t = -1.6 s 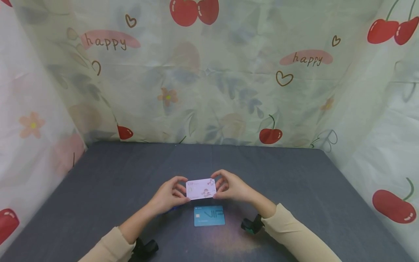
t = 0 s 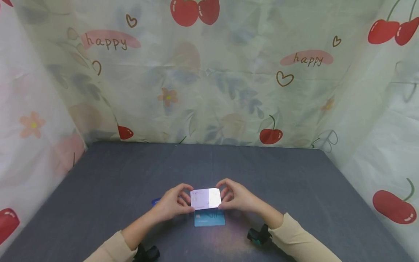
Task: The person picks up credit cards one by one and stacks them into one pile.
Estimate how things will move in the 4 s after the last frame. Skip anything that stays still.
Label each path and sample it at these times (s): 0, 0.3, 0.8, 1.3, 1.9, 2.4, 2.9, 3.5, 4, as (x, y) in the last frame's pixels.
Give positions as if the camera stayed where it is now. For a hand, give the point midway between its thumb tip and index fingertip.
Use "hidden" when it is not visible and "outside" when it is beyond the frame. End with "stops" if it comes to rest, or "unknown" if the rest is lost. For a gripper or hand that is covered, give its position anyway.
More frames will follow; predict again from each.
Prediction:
pale pink card: (206, 199) (206, 200) (207, 204) (208, 207) (209, 210) (209, 212) stops
left hand: (195, 197) (195, 198) (197, 202) (197, 205) (198, 208) (199, 211) stops
right hand: (217, 195) (218, 196) (219, 200) (220, 203) (220, 206) (221, 209) stops

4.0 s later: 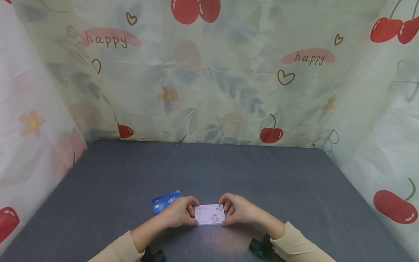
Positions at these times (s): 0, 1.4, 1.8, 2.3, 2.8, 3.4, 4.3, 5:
left hand: (199, 212) (199, 213) (198, 213) (196, 210) (188, 202) (174, 196) (159, 201) (159, 204)
right hand: (221, 211) (221, 211) (221, 211) (219, 206) (210, 197) (193, 193) (181, 193) (182, 195)

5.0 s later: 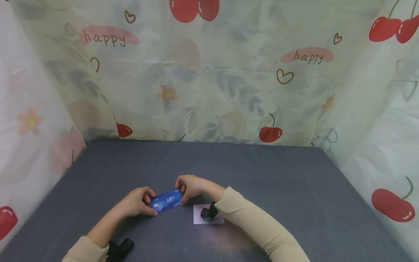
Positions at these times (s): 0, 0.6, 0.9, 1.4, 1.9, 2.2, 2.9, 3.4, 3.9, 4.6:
dark blue VIP card: (166, 201) (167, 201) (167, 200) (166, 198) (167, 196) (168, 194) (172, 192) (175, 190) (178, 190) (182, 189)
left hand: (158, 203) (158, 203) (158, 202) (160, 198) (160, 195) (160, 194) (164, 191) (167, 188) (170, 189) (173, 188)
right hand: (181, 194) (180, 194) (181, 194) (181, 192) (181, 191) (181, 190) (184, 189) (188, 186) (191, 186) (195, 185)

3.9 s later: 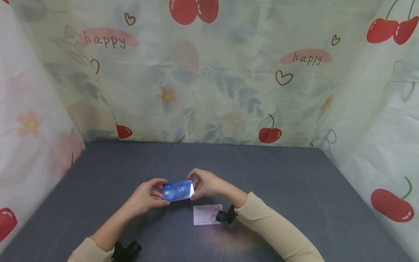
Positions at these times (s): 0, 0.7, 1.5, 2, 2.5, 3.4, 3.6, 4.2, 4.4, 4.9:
dark blue VIP card: (178, 191) (182, 190) (187, 189) (189, 189) (192, 190) (197, 191) (199, 191) (202, 194) (203, 195) (204, 197)
left hand: (170, 190) (173, 189) (177, 188) (179, 188) (182, 188) (187, 189) (188, 189) (191, 192) (192, 192) (194, 194)
right hand: (191, 187) (195, 186) (200, 186) (201, 186) (203, 187) (208, 188) (210, 189) (213, 192) stops

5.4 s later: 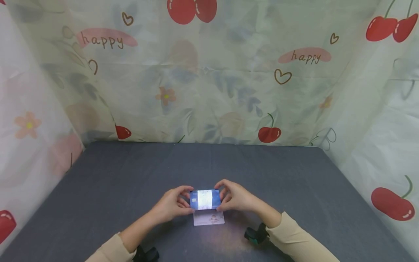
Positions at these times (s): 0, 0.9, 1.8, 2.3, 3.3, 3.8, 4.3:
dark blue VIP card: (205, 199) (207, 203) (207, 208) (208, 210) (208, 212) stops
left hand: (194, 197) (196, 202) (197, 206) (197, 208) (198, 211) stops
right hand: (216, 197) (217, 200) (218, 204) (218, 206) (218, 208) stops

